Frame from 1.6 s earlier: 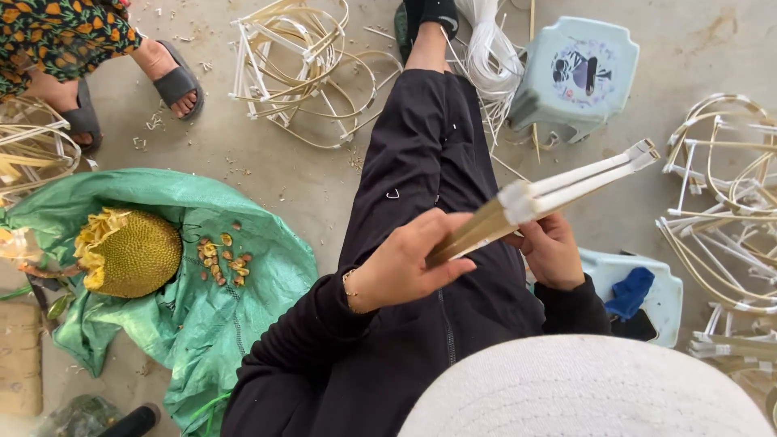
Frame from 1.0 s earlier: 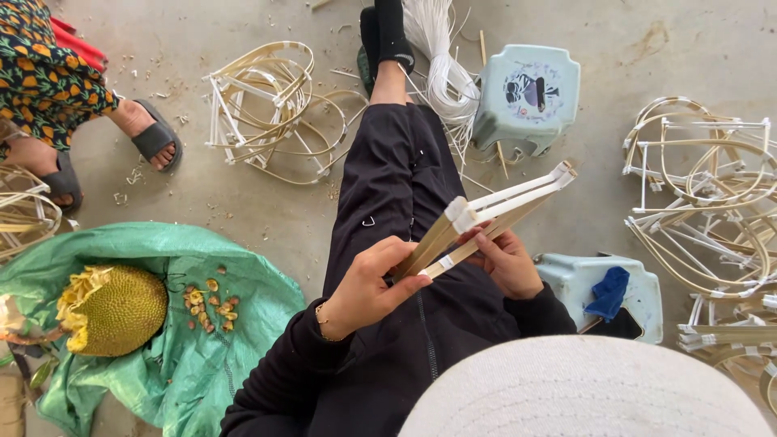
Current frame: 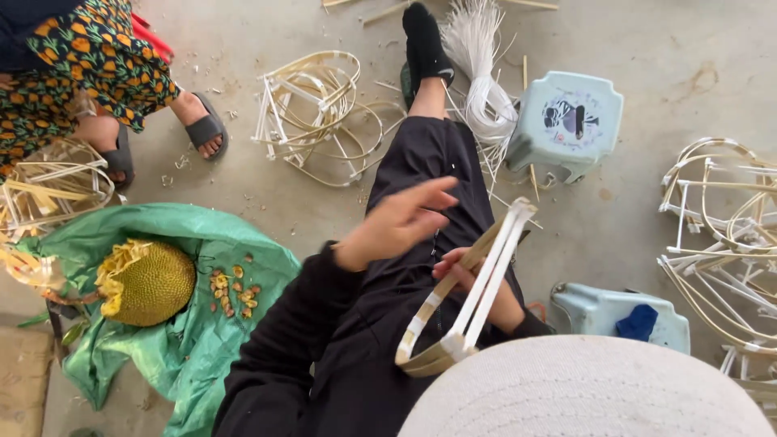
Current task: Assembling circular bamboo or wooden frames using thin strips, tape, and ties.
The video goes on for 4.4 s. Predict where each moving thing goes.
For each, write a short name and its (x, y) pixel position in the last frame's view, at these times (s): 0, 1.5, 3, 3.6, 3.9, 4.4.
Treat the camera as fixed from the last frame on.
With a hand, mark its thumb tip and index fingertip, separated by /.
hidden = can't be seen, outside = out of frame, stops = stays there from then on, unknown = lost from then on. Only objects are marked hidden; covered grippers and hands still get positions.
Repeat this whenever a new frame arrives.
U-shaped bamboo frame with white crossbars: (467, 291) (404, 278) (342, 313) (364, 342) (382, 361) (388, 374)
red-handled pruning shears: hidden (514, 218) (492, 271) (495, 251) (458, 296) (455, 301)
left hand: (435, 219)/(454, 190) (452, 306)/(455, 292) (397, 252)/(412, 222) (400, 266)/(415, 247) (418, 272)/(433, 267) (422, 288)/(437, 282)
right hand: (456, 272)/(450, 256) (463, 312)/(476, 333) (517, 308)/(506, 291) (500, 291)/(499, 272) (494, 346)/(475, 291) (486, 348)/(465, 296)

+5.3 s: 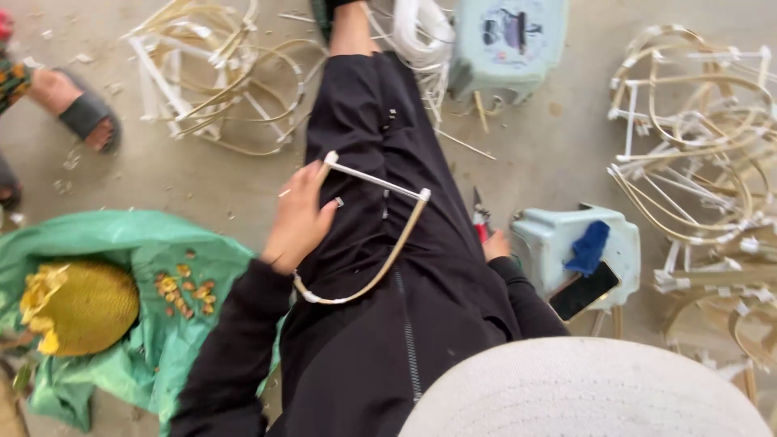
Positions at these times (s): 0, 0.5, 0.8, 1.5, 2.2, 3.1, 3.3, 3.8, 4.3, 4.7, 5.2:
U-shaped bamboo frame with white crossbars: (358, 231) (351, 202) (399, 167) (423, 178) (398, 178) (422, 207) (432, 212) (378, 182) (383, 193) (398, 200) (395, 195)
blue cloth: (589, 248) (564, 227) (433, 233) (391, 222) (423, 179) (409, 168) (410, 169) (379, 248) (453, 139) (455, 161) (420, 236)
left hand: (332, 202)/(312, 160) (314, 256)/(313, 236) (360, 240)/(367, 210) (377, 234)/(387, 218) (376, 245)/(390, 223) (378, 271)/(395, 237) (376, 276)/(393, 238) (376, 255)/(383, 249) (377, 259)/(390, 237) (385, 259)/(398, 238) (383, 249)/(391, 231)
right hand: (478, 230)/(494, 224) (569, 216)/(578, 216) (434, 214)/(431, 202) (385, 201)/(385, 185) (398, 171)/(406, 147) (417, 141)/(429, 139) (423, 140)/(431, 147) (376, 237)/(372, 205) (412, 159)/(416, 146) (415, 173)/(419, 150) (391, 202)/(399, 170)

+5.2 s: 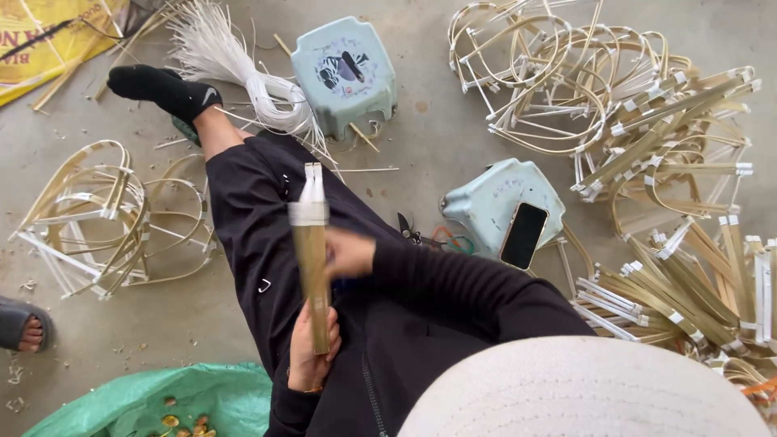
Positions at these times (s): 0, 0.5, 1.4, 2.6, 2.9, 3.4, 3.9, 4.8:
U-shaped bamboo frame with white crossbars: (313, 257) (310, 254) (235, 225) (323, 251) (319, 258) (316, 265) (301, 260) (318, 310)
blue cloth: (340, 283) (330, 211) (332, 260) (290, 218) (323, 258) (327, 245) (318, 312) (330, 295)
left hand: (324, 310)/(326, 289) (327, 312)/(331, 287) (254, 301)/(218, 293) (321, 326)/(324, 293) (324, 325)/(328, 299) (329, 327)/(330, 303) (324, 325)/(325, 310) (319, 316)/(324, 295)
right hand: (312, 265)/(305, 235) (310, 233)/(310, 196) (317, 231)/(306, 230) (295, 210)/(303, 181) (304, 251)/(301, 216) (311, 225)/(304, 214) (303, 275)/(290, 249) (321, 273)/(309, 257)

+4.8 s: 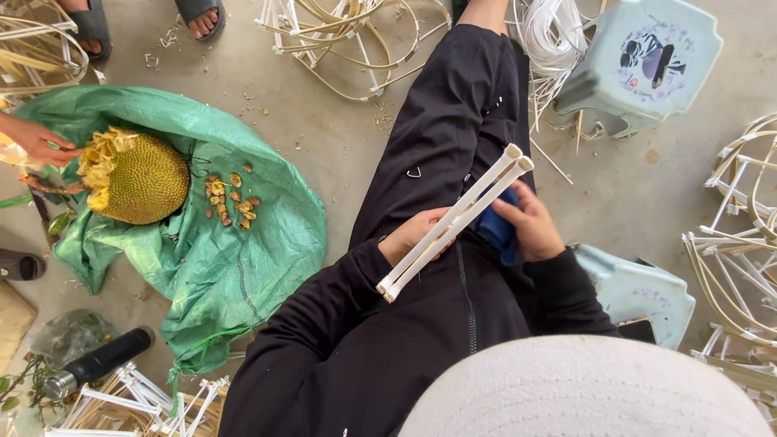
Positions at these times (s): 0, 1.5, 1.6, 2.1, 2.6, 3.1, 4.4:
U-shaped bamboo frame with white crossbars: (455, 225) (496, 173) (491, 177) (461, 143) (494, 187) (499, 180) (384, 94)
blue cloth: (499, 227) (459, 206) (456, 207) (616, 272) (633, 283) stops
left hand: (454, 230)/(468, 218) (446, 221)/(454, 216) (446, 221)/(454, 216) (446, 219)/(466, 210) (438, 233)/(453, 240) (412, 152)/(425, 125) (445, 173)/(435, 129)
right hand: (495, 204)/(494, 182) (455, 196)/(457, 194) (452, 202)/(457, 192) (617, 254)/(635, 253) (534, 166)/(523, 173) (542, 209)/(539, 209) (588, 250)/(595, 239)

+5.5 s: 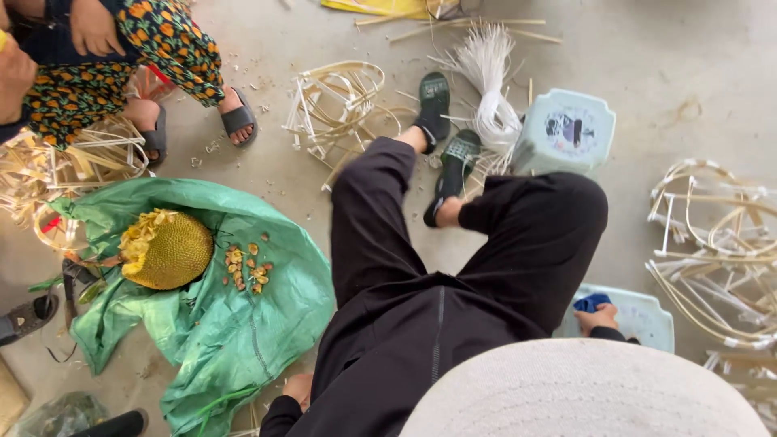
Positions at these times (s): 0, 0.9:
left hand: (324, 369)/(318, 375) (327, 269)/(328, 267)

